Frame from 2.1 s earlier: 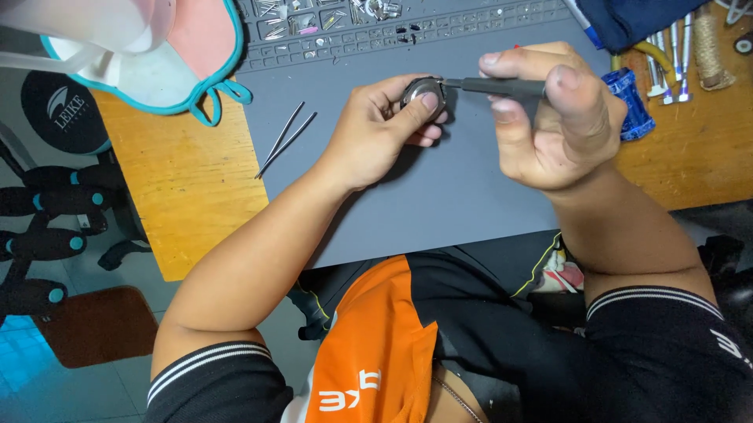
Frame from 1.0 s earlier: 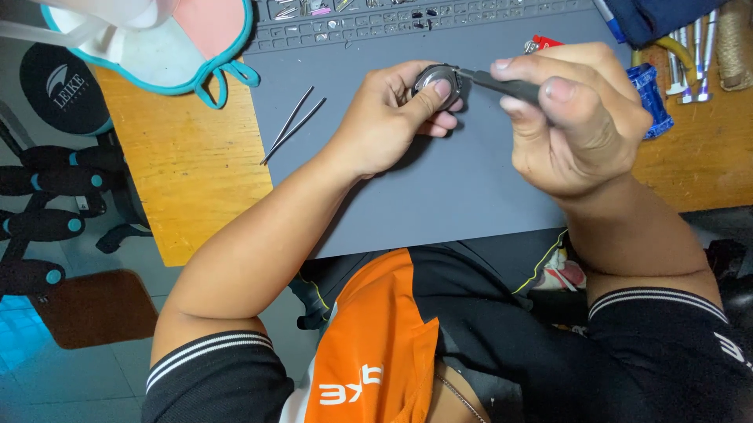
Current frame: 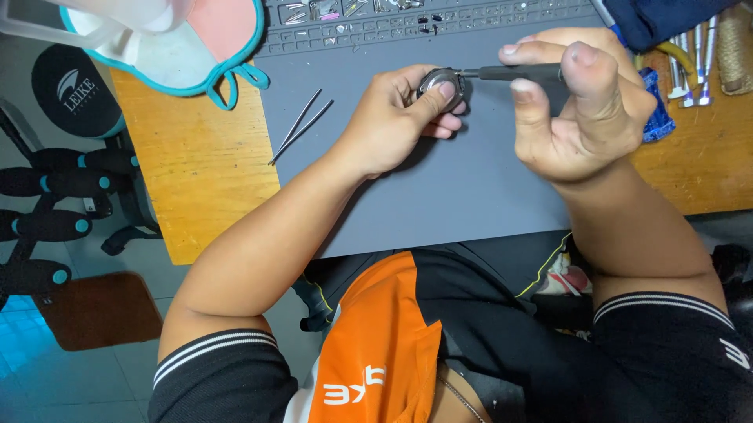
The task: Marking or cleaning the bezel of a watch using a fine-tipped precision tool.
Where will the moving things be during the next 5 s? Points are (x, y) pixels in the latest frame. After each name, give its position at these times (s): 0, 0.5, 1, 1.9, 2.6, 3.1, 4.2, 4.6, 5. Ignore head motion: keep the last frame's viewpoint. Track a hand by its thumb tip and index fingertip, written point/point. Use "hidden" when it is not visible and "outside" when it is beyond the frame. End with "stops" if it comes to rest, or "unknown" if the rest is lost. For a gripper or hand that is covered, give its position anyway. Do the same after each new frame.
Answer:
dark grey precision screwdriver: (521, 73) (518, 76) (529, 67) (528, 67) (528, 70) (534, 64) (525, 75) (529, 75) (529, 67)
right hand: (525, 78)/(576, 49) (518, 85)/(561, 57) (523, 84)/(587, 41) (508, 77)/(573, 43) (520, 78)/(572, 47) (520, 73)/(583, 37) (521, 78)/(568, 47) (514, 79)/(576, 47) (536, 73)/(581, 39)

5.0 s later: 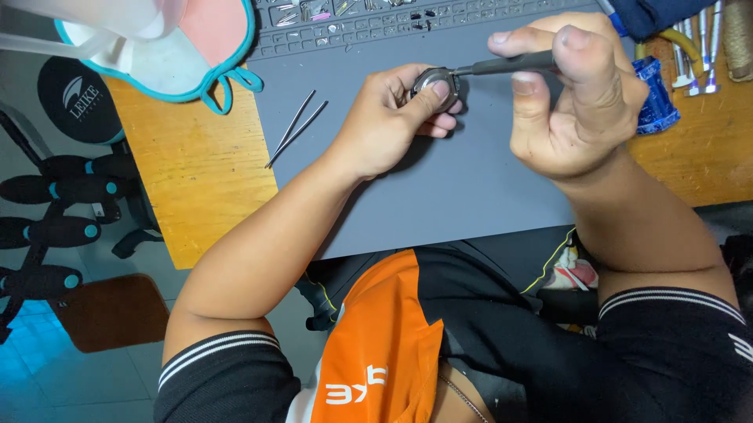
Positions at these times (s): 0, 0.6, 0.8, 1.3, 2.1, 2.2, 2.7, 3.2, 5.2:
round dark watch case: (435, 88) (436, 90) (435, 90) (438, 90) (435, 92) (435, 93) (435, 91) (436, 92) (420, 98)
dark grey precision screwdriver: (515, 63) (509, 74) (508, 74) (515, 73) (509, 78) (511, 74) (510, 74) (506, 74) hidden
left hand: (445, 86)/(454, 91) (445, 88)/(454, 92) (446, 89)/(455, 93) (445, 89)/(457, 91) (444, 87)/(454, 91) (446, 90)/(455, 94) (446, 88)/(457, 93) (445, 88)/(456, 91) (431, 111)/(452, 96)
right hand: (524, 70)/(565, 35) (504, 82)/(542, 55) (502, 81)/(542, 55) (510, 79)/(554, 53) (485, 87)/(549, 57) (488, 82)/(559, 53) (502, 86)/(547, 60) (495, 82)/(539, 50) unknown

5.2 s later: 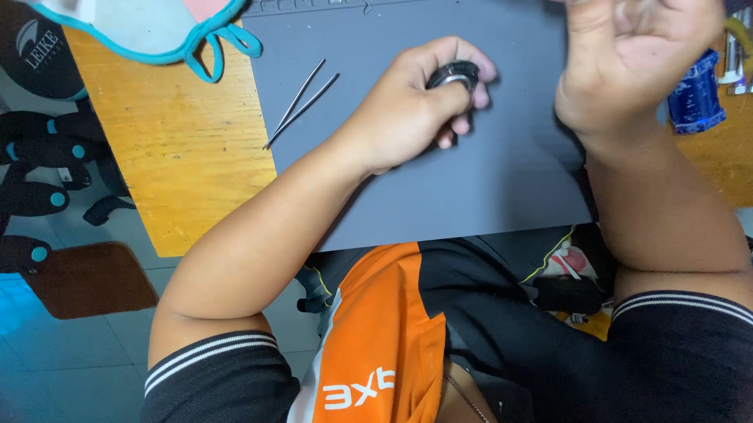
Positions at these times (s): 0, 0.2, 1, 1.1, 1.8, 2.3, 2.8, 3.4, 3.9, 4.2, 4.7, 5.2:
round dark watch case: (453, 78) (428, 64) (426, 58) (427, 58) (429, 65) (429, 67) (429, 66) (438, 38) (444, 41) (443, 42) stops
dark grey precision screwdriver: hidden (691, 11) (630, 30) (632, 30) (621, 38) (619, 57) (615, 69) (638, 60) (585, 81) (583, 75) stops
left hand: (465, 94)/(492, 79) (438, 9)/(477, 18) (461, 14)/(475, 19) (464, 13)/(477, 19) (467, 21)/(475, 40) (461, 19)/(472, 37) (458, 19)/(473, 35) (454, 43)/(464, 21) (460, 40)/(464, 28) (458, 41)/(468, 31) (460, 41)/(470, 37) (464, 45)/(473, 36)

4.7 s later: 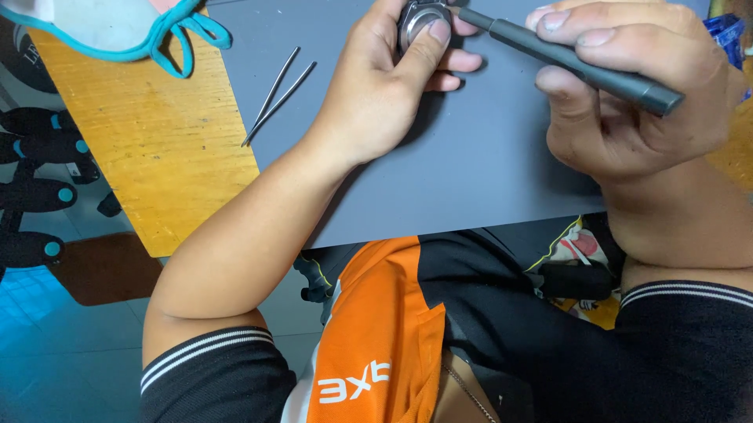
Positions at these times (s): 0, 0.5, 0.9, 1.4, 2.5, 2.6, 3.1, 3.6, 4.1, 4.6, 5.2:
round dark watch case: (425, 26) (427, 31) (431, 34) (431, 37) (440, 44) stops
dark grey precision screwdriver: (571, 60) (574, 56) (582, 45) (567, 45) (623, 13) (625, 13) (604, 20) (614, 17) (602, 17) (608, 16) (601, 19)
left hand: (441, 24)/(454, 17) (446, 28)/(458, 16) (451, 32)/(462, 8) (449, 33)/(461, 15) (457, 44)/(469, 25) stops
right hand: (547, 72)/(591, 48) (554, 65)/(610, 45) (571, 76)/(714, 24) (573, 63)/(665, 18) (607, 22)/outside (604, 27)/outside (586, 31)/(739, 29) (587, 36)/outside (579, 30)/(734, 26) (562, 29)/(745, 23) (583, 27)/outside

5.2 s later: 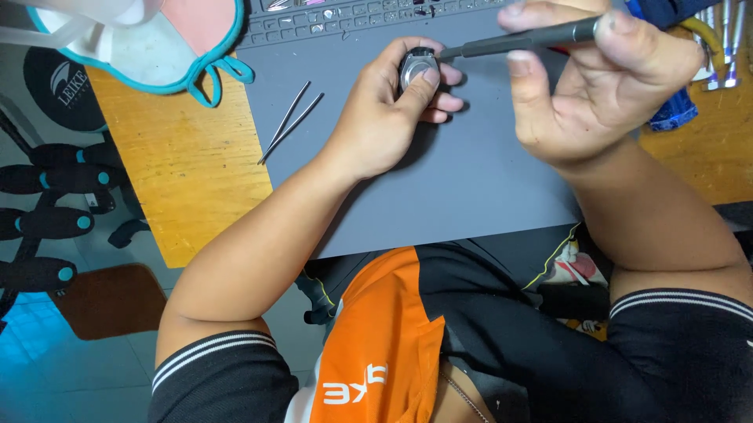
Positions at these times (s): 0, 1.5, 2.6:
round dark watch case: (420, 71) (417, 69) (391, 16)
left hand: (433, 69)/(441, 55) (431, 69)/(438, 52) (391, 68)/outside
right hand: (521, 49)/(616, 32) (510, 46)/(613, 41) (512, 19)/(509, 22)

